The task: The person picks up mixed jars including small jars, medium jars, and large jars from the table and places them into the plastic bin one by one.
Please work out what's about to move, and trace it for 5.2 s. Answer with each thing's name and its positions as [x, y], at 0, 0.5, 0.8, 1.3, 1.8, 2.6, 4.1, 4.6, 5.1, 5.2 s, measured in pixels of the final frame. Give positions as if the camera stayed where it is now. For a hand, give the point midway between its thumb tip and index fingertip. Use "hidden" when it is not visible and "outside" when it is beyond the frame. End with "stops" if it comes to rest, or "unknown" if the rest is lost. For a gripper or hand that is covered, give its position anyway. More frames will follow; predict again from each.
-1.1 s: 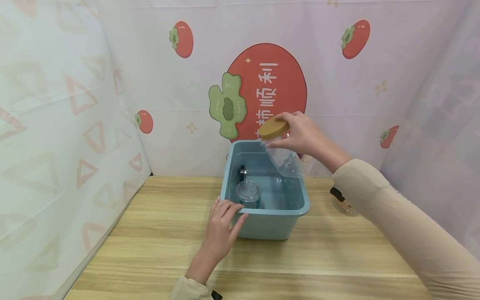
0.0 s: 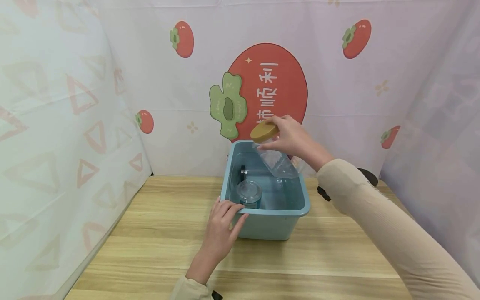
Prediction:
clear jar with gold lid and purple label: [276, 152] [273, 154] [270, 155] [268, 156] [266, 157] [265, 158] [265, 182] stops
right hand: [263, 135] [259, 137] [256, 138] [253, 140] [252, 143] [251, 146] [272, 142] [280, 145] [285, 148] [286, 149]

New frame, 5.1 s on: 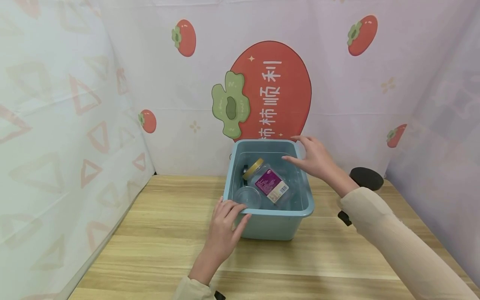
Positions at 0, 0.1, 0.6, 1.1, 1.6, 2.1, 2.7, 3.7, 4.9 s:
right hand: [288, 148] [289, 148] [297, 151] [303, 154] [308, 157] [314, 158] [323, 161] [339, 168] [352, 175]

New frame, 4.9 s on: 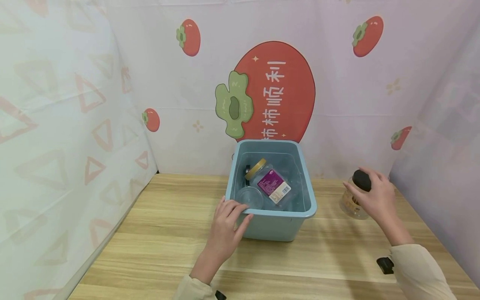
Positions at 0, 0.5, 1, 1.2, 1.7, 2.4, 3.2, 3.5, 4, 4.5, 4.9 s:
right hand: [355, 177] [362, 177] [366, 178] [366, 178] [366, 178] [361, 179] [362, 182] unknown

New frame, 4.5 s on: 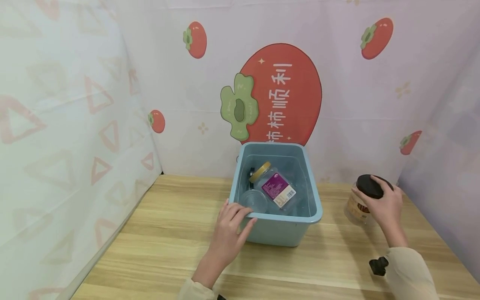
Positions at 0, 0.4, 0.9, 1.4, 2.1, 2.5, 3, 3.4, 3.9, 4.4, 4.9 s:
clear jar with dark lid and tan label: [365, 199] [364, 199] [361, 198] [361, 198] [361, 195] [359, 193] [358, 190] [359, 188] [358, 184] [357, 179] [357, 175]
right hand: [367, 184] [364, 184] [361, 182] [360, 182] [357, 178] [355, 176] [355, 173] [355, 170] [353, 166] [350, 162] [349, 159]

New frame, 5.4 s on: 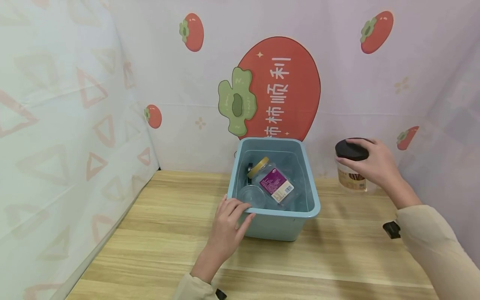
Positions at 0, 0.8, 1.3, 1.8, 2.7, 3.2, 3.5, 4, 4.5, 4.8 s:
clear jar with dark lid and tan label: [353, 166] [349, 159] [346, 155] [344, 153] [341, 149] [340, 148] [338, 147] [335, 146] [332, 145] [330, 144]
right hand: [344, 151] [339, 144] [336, 140] [335, 138] [332, 134] [329, 133] [327, 131] [323, 129] [321, 129] [319, 128]

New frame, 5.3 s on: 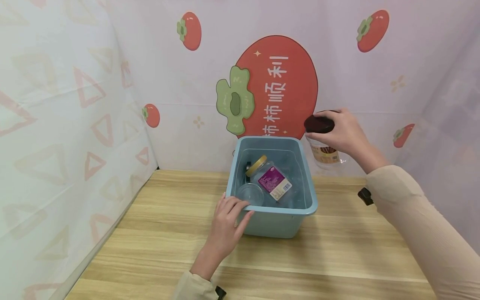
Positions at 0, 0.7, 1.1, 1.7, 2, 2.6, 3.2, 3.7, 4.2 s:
clear jar with dark lid and tan label: [324, 142] [321, 141] [317, 140] [312, 138] [310, 136] [304, 137] [298, 138] [293, 139] [288, 142]
right hand: [313, 125] [308, 125] [305, 124] [299, 123] [296, 122] [290, 121] [285, 123] [280, 125] [276, 126]

